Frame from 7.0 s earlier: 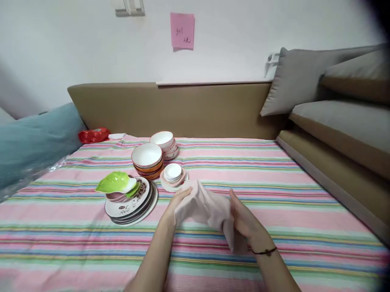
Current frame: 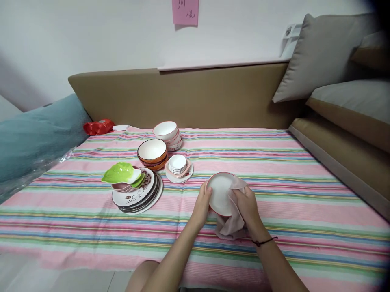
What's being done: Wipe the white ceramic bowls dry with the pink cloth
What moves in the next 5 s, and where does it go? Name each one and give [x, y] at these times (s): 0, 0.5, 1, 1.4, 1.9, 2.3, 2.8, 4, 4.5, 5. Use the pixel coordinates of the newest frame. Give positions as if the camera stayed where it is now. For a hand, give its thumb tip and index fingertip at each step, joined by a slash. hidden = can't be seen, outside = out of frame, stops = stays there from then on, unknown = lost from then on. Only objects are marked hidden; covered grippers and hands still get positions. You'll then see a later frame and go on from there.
pink cloth: [234, 217] [241, 192] [238, 205] [242, 193] [238, 189] [239, 189] [227, 183] hidden [221, 208] [213, 209]
white ceramic bowl with red pattern: [223, 194] [225, 203] [219, 194] [221, 198] [216, 192] [216, 199] [213, 197] hidden [211, 202] [209, 200]
left hand: [210, 186]/[214, 179] [224, 206]/[224, 185] [212, 194]/[205, 176] [207, 185]/[212, 180] [202, 184]/[213, 185] [210, 191]/[221, 198] [208, 191]/[218, 195] [211, 186]/[217, 194] [201, 180]/[197, 198] [200, 178]/[199, 193]
right hand: [233, 186]/[231, 182] [236, 193]/[234, 188] [231, 187]/[227, 191] [240, 182]/[228, 183] [236, 186]/[227, 178] [224, 203]/[226, 194] [217, 197]/[217, 194] unknown

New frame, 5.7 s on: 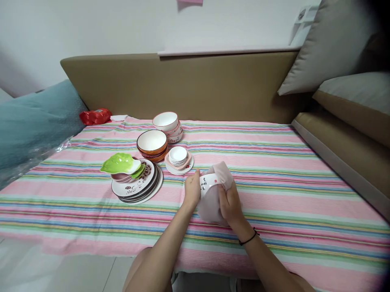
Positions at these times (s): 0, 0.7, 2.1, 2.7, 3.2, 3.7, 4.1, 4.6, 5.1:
pink cloth: [213, 200] [212, 200] [228, 196] [266, 185] [249, 184] [217, 188] [227, 183] [225, 186] [221, 180]
white ceramic bowl with red pattern: [210, 187] [210, 186] [209, 190] [204, 183] stops
left hand: [201, 169]/[201, 183] [201, 169]/[200, 182] [193, 170]/[192, 183] [187, 168]/[189, 176] [188, 167]/[191, 174] [187, 167]/[190, 174] [188, 167]/[189, 176] [188, 167]/[191, 173] [188, 167]/[191, 173]
right hand: [219, 184]/[218, 173] [212, 186]/[212, 175] [245, 178]/[234, 181] [296, 180]/[277, 167] [252, 177]/[250, 174] [208, 199]/[207, 183] [221, 190]/[221, 187] [228, 179]/[222, 177] [213, 188]/[211, 170]

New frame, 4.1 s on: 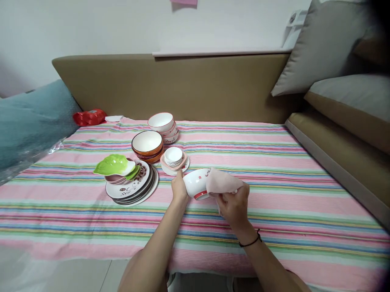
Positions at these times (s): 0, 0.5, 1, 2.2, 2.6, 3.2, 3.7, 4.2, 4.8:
pink cloth: [222, 183] [220, 186] [216, 180] [218, 179] [217, 182] [217, 179] [213, 195] [218, 203] [207, 186]
right hand: [216, 191]/[216, 187] [222, 180]/[217, 177] [208, 188]/[206, 171] [210, 186]/[208, 172] [201, 193]/[193, 179] [207, 186]/[205, 172] [211, 191]/[206, 182] [218, 184]/[216, 172] [205, 191]/[202, 177]

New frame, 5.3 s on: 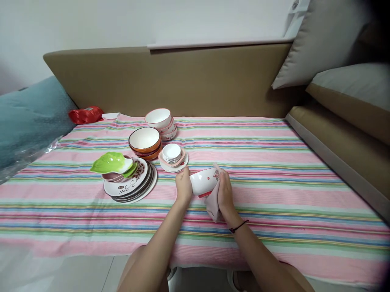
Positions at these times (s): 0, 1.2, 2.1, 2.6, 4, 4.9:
pink cloth: [214, 200] [206, 204] [205, 194] [212, 207] [209, 199] [210, 204]
left hand: [187, 166]/[187, 179] [190, 165]/[190, 176] [184, 166]/[186, 173] [206, 176]/[204, 183] [189, 165]/[187, 180] [186, 164]/[188, 175]
right hand: [224, 172]/[217, 165] [200, 186]/[195, 172] [202, 187]/[195, 177] [216, 178]/[210, 167] [207, 184]/[201, 170] [217, 175]/[213, 162]

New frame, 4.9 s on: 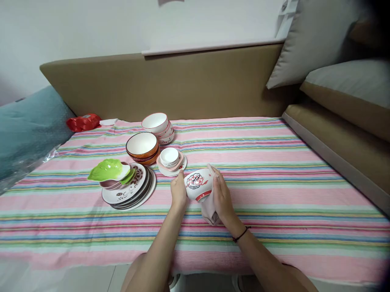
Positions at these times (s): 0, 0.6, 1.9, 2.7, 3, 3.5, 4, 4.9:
pink cloth: [210, 208] [209, 204] [219, 213] [224, 210] [224, 212] [201, 180] [204, 175] [203, 179]
white ceramic bowl with red pattern: [199, 184] [197, 185] [207, 185] [211, 188] [210, 188] [197, 180] [205, 189] [203, 190]
left hand: [184, 168]/[187, 179] [185, 171]/[186, 175] [200, 175]/[211, 177] [201, 175]/[216, 177] [197, 174]/[220, 180] [171, 168]/[204, 167] [192, 173]/[216, 177] [180, 172]/[214, 175]
right hand: [216, 178]/[211, 165] [206, 184]/[200, 170] [222, 175]/[214, 166] [223, 167]/[214, 169] [217, 175]/[207, 168] [198, 201]/[187, 190] [204, 183]/[198, 171] [202, 186]/[194, 175]

